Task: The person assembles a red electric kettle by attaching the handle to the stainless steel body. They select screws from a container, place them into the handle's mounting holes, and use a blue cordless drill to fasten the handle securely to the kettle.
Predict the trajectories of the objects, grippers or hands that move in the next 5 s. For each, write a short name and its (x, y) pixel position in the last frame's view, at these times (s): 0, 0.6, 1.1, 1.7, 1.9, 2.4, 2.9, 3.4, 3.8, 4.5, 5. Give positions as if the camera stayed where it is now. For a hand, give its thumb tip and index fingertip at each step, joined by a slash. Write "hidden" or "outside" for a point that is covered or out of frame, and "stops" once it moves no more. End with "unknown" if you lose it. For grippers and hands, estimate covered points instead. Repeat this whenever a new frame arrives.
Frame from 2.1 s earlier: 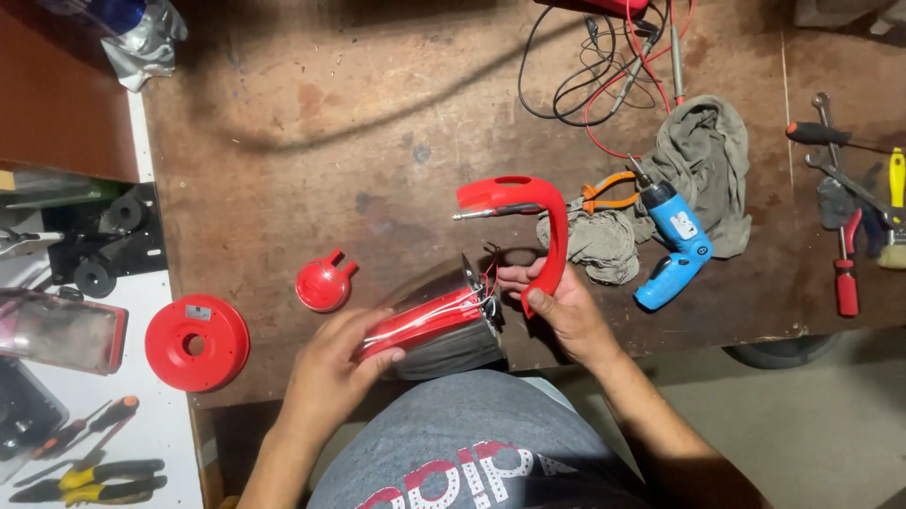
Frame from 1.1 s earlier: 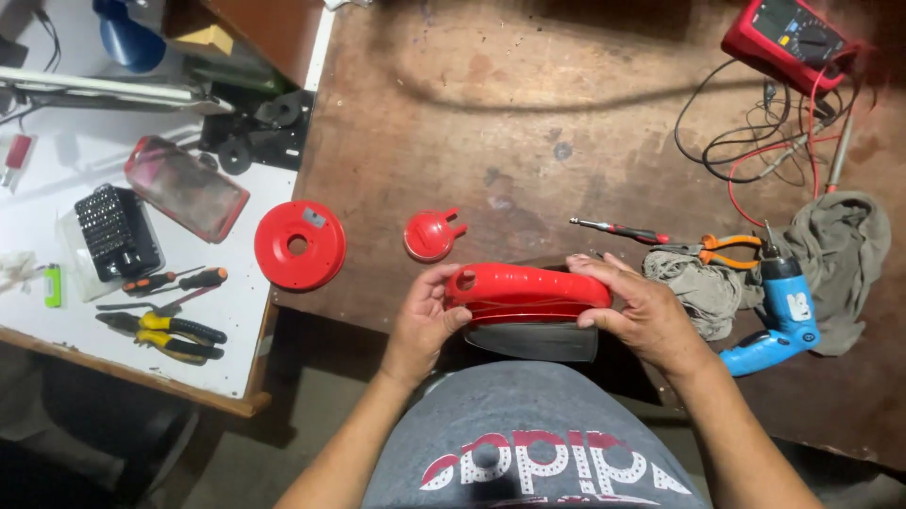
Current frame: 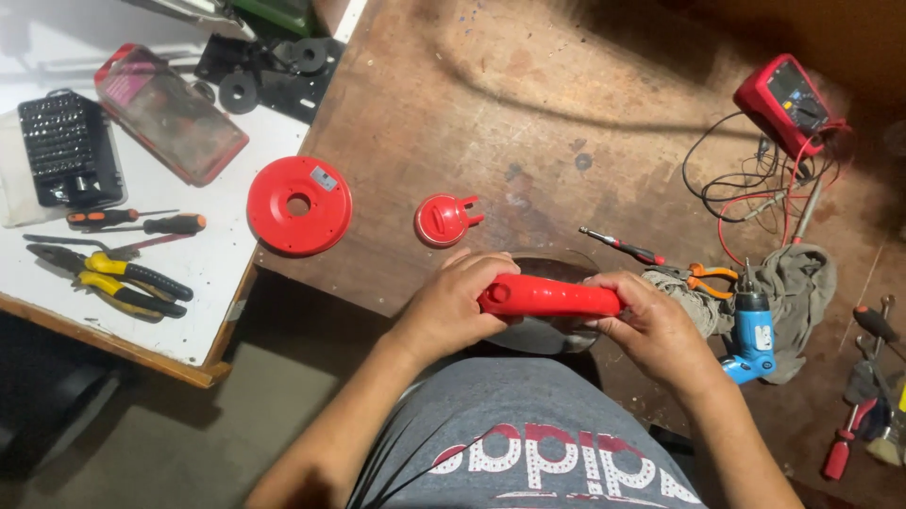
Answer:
red kettle handle cover: (549, 297) (566, 315) (557, 316) (554, 332) (555, 337) (552, 336) (510, 312) (535, 305) (542, 307) (555, 341) (541, 356)
stainless steel kettle body: (544, 308) (544, 286) (537, 279) (530, 280) (531, 279) (533, 283) (528, 294) (539, 299) (556, 300) (556, 306) (535, 305)
left hand: (508, 319)/(521, 274) (537, 333)/(560, 279) (532, 331)/(550, 289) (535, 353)/(538, 295) (539, 361)/(539, 303) (534, 371)/(558, 298) (490, 326)/(489, 295) (485, 313)/(501, 298) (528, 336)/(506, 294) (546, 366)/(511, 365) (540, 390)/(498, 378)
right hand: (588, 323)/(585, 283) (569, 347)/(573, 292) (567, 341)/(564, 291) (573, 341)/(561, 337) (573, 345)/(561, 346) (558, 349)/(553, 340) (541, 333)/(538, 294) (626, 292)/(622, 260) (585, 317)/(577, 293) (595, 347)/(582, 323) (583, 358)/(582, 354)

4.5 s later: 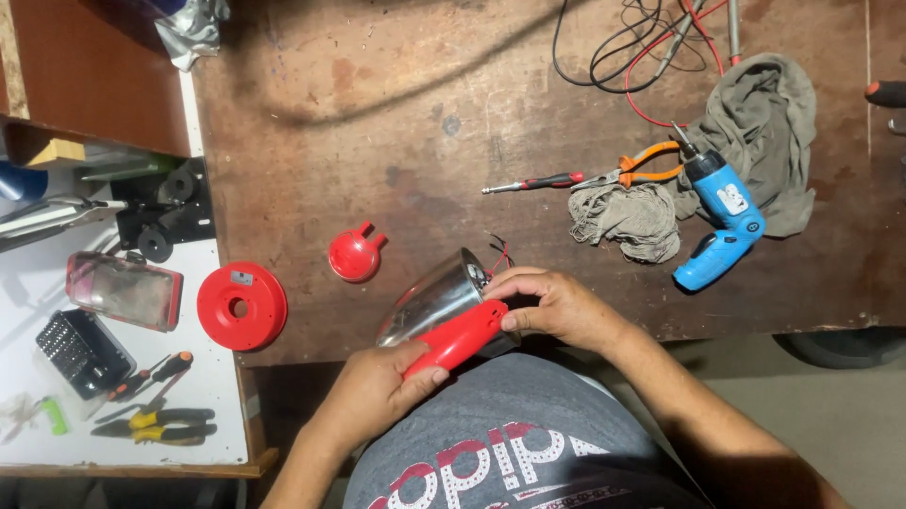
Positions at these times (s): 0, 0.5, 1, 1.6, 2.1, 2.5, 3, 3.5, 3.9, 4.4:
red kettle handle cover: (456, 338) (464, 352) (461, 346) (432, 314) (263, 201) (233, 157) (214, 148) (249, 174) (252, 174) (272, 187)
stainless steel kettle body: (442, 304) (439, 306) (435, 304) (415, 296) (260, 205) (234, 163) (214, 135) (247, 159) (253, 163) (271, 178)
left hand: (445, 371)/(425, 380) (464, 389)/(429, 392) (461, 379)/(427, 388) (430, 347)/(406, 372) (265, 231)/(275, 271) (223, 175)/(243, 222) (213, 183)/(202, 174) (235, 195)/(260, 210) (237, 195)/(263, 210) (260, 212)/(278, 219)
right hand: (499, 324)/(484, 303) (511, 331)/(513, 326) (538, 278)/(530, 266) (573, 257)/(563, 250) (508, 209)/(503, 201) (441, 151)/(443, 147) (334, 42)/(345, 35) (331, 50)/(331, 49) (328, 66)/(324, 57) (362, 79)/(357, 75)

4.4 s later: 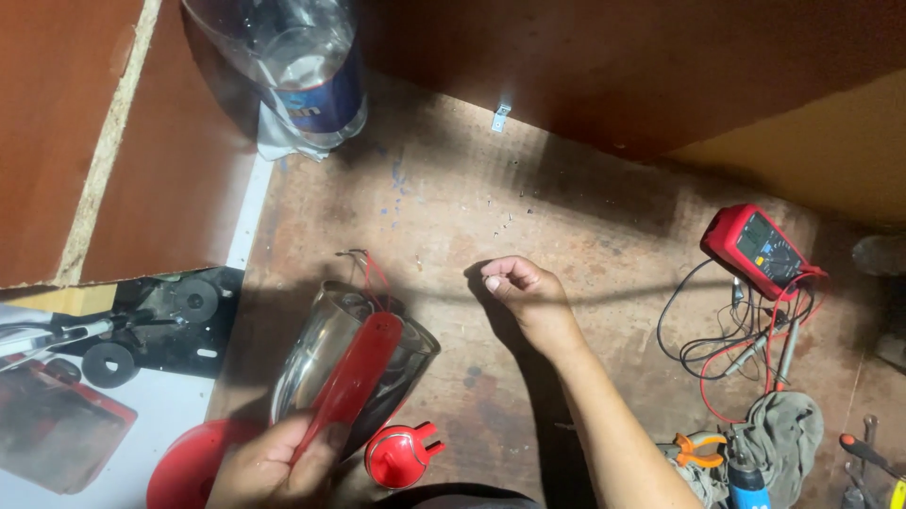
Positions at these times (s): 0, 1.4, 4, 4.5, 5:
red kettle handle cover: (350, 382) (342, 379) hidden hidden outside
stainless steel kettle body: (351, 368) (351, 373) hidden hidden outside
flat red tool: hidden hidden outside (868, 423) (895, 421)
left hand: (336, 430)/(342, 422) (322, 429)/(324, 463) unknown
right hand: (488, 283)/(484, 275) (563, 348)/(565, 338) outside (868, 448)/outside outside

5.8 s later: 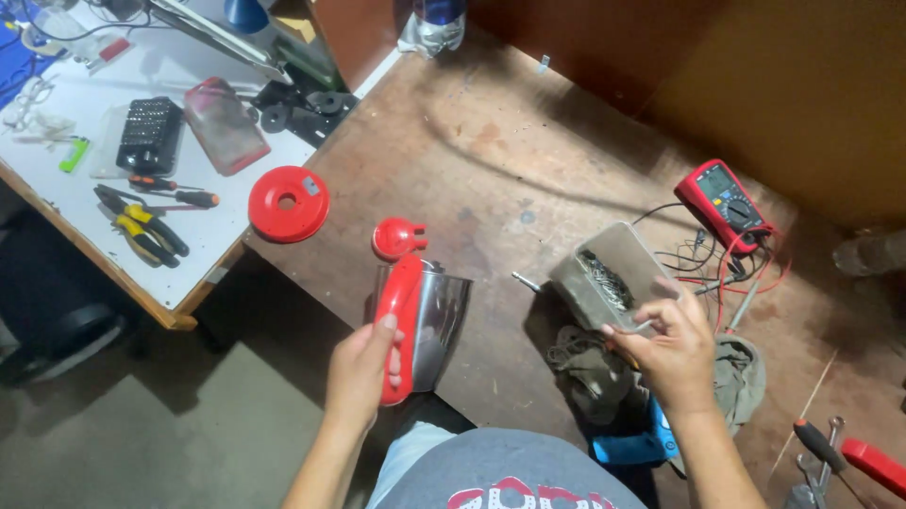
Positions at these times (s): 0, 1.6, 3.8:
red kettle handle cover: (398, 325) (311, 266) hidden
stainless steel kettle body: (428, 325) (333, 251) hidden
clear plastic screw container: (612, 280) (415, 167) (424, 139)
left hand: (390, 317)/(404, 346) (295, 288)/(284, 281) unknown
right hand: (607, 331)/(635, 324) (428, 206)/(431, 178) (432, 145)/(439, 150)

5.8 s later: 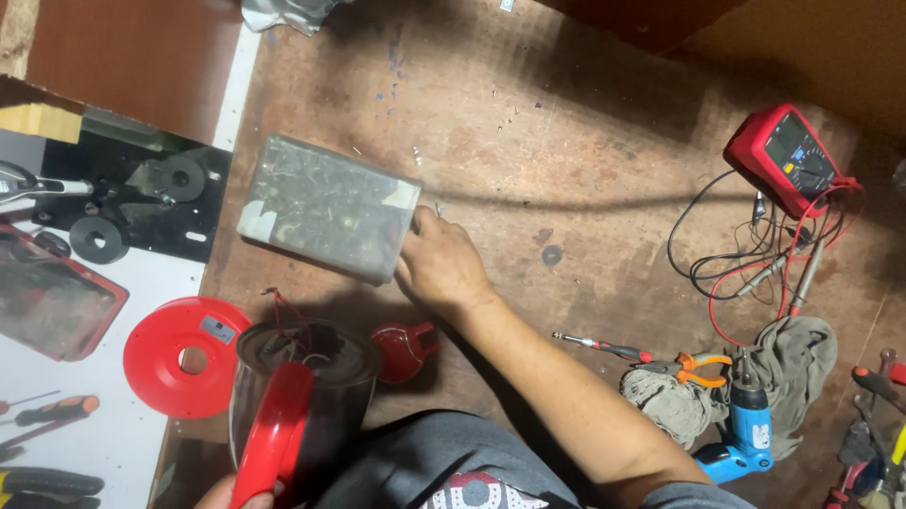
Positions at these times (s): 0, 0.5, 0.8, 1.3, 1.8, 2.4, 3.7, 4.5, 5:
left hand: (269, 496)/(275, 484) (272, 498)/(289, 482) (270, 499)/(283, 486) (271, 500)/(281, 508) (270, 502)/(282, 484) (273, 497)/(290, 482) (274, 497)/(286, 498) (265, 501)/(280, 487) (271, 495)/outside
right hand: (389, 253)/(388, 228) (438, 281)/(435, 250) (457, 275)/(455, 246) (440, 295)/(431, 253) (436, 292)/(441, 249) (426, 297)/(417, 254) (448, 270)/(452, 261) (452, 249)/(469, 255) (470, 265)/(472, 266)

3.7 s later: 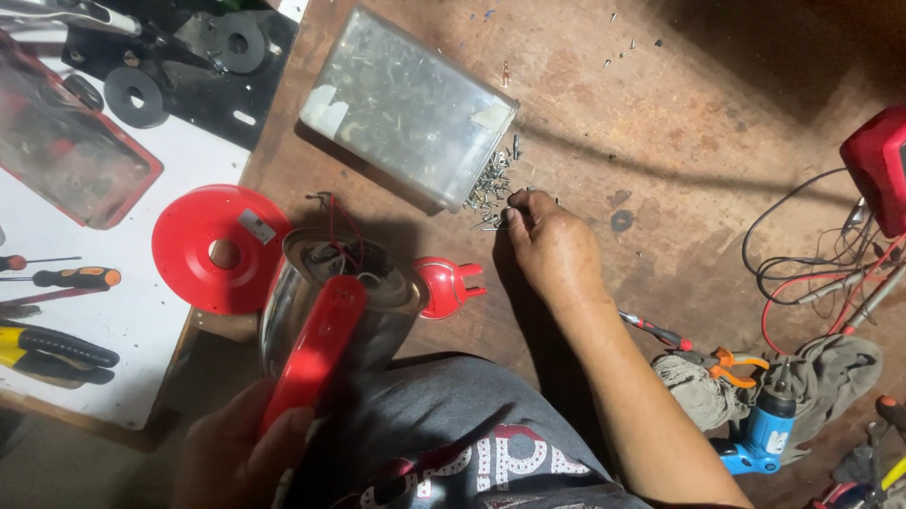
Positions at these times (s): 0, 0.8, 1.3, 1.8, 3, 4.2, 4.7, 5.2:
red kettle handle cover: (314, 351) (311, 347) (317, 343) (315, 345) (316, 435) (457, 480) outside outside
stainless steel kettle body: (343, 304) (337, 302) (342, 301) (342, 303) (367, 427) (517, 498) (517, 508) outside
small metal screw: hidden hidden (530, 207) (523, 204) (545, 355) hidden outside outside
left hand: (305, 412)/(313, 413) (295, 413)/(308, 401) (303, 409)/(305, 422) (303, 409)/(308, 421) (302, 440)/(332, 466) (376, 465)/(421, 446) outside/(433, 463) outside
right hand: (513, 215)/(516, 207) (519, 194)/(535, 204) (535, 215)/(537, 216) (528, 210)/(530, 210) (551, 354)/(550, 348) outside outside outside

